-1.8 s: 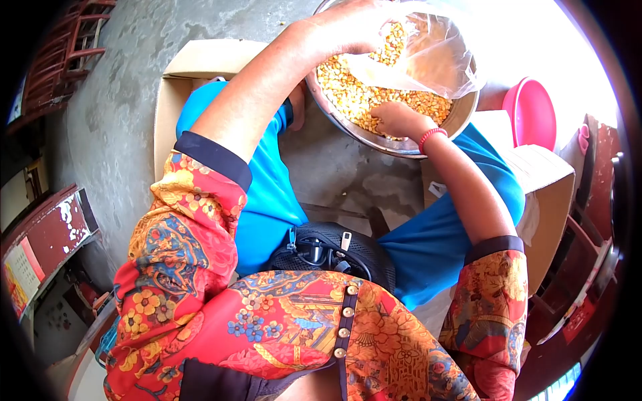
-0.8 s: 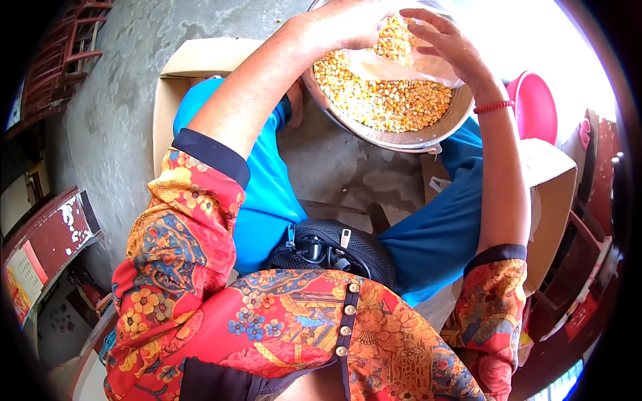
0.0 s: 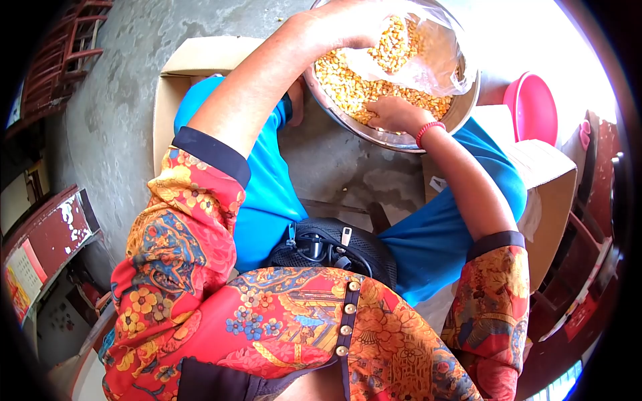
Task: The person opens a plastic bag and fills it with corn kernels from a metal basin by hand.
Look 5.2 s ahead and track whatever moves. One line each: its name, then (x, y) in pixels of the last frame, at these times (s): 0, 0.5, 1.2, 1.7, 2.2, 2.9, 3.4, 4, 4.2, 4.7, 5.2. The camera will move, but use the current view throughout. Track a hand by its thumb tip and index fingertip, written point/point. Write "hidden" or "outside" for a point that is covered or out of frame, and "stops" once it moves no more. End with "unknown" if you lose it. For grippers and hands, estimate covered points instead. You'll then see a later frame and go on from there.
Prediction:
clear plastic bag: (409, 50) (407, 44) (413, 51) (409, 48) (408, 37) (412, 49) (406, 52) (401, 53) (402, 51) (397, 48) (407, 54)
left hand: (390, 28)/(426, 12) (393, 27)/(432, 9) (388, 18)/(433, 8) (378, 21)/(417, 6) (386, 9)/outside (387, 8)/outside (386, 14)/outside (386, 23)/(420, 5) (385, 22)/(420, 7) (386, 17)/(428, 2) (389, 24)/(419, 7)
right hand: (375, 119)/(374, 114) (369, 103)/(371, 109) (427, 22)/(420, 11) (463, 5)/outside (493, 8)/outside (423, 80)/(420, 65) (390, 105)/(390, 106) (409, 32)/(400, 23) (425, 41)/(420, 16) (411, 63)/(408, 54) (381, 114)/(364, 101)

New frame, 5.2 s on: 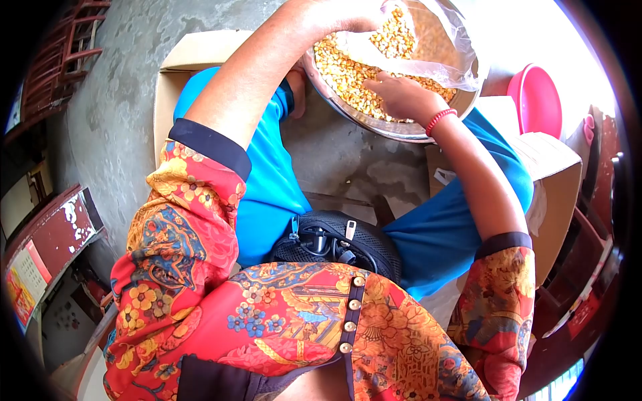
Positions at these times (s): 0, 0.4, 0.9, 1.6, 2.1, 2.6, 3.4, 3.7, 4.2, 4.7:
clear plastic bag: (409, 42) (407, 43) (394, 35) (402, 31) (382, 33) (383, 36) (399, 36) (401, 36) (384, 8) (367, 10)
left hand: (390, 12)/outside (389, 13)/outside (389, 16)/outside (373, 13)/outside (332, 62)/(359, 54) (336, 94)/(352, 91) (379, 102)/(407, 74) (380, 88)/(376, 46) (421, 74)/(420, 41) (418, 52)/(418, 30)
right hand: (384, 104)/(367, 91) (387, 105)/(381, 105) (396, 63)/(390, 64) (432, 20)/outside (421, 75)/(414, 74) (404, 97)/(403, 95) (405, 118)/(404, 107) (405, 117)/(403, 104) (392, 78)/(398, 56) (407, 73)/(402, 58)

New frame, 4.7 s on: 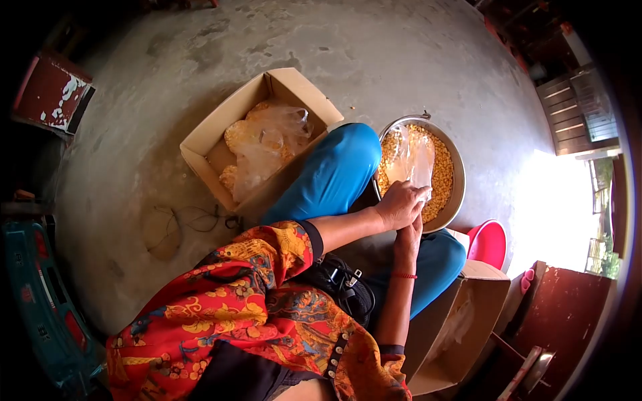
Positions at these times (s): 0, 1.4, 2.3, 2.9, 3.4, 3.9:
clear plastic bag: (411, 160) (414, 195) (412, 187) (403, 191) (398, 174) (414, 186)
left hand: (420, 202)/(428, 189) (412, 203)/(415, 194) (411, 201)/(420, 158) (402, 194)/(404, 189) (400, 183)/(402, 177) (426, 201)/(431, 191)
right hand: (406, 208)/(409, 196) (419, 228)/(426, 218) (428, 191)/(430, 180) (420, 203)/(423, 187) (402, 212)/(420, 192) (421, 193)/(420, 189)

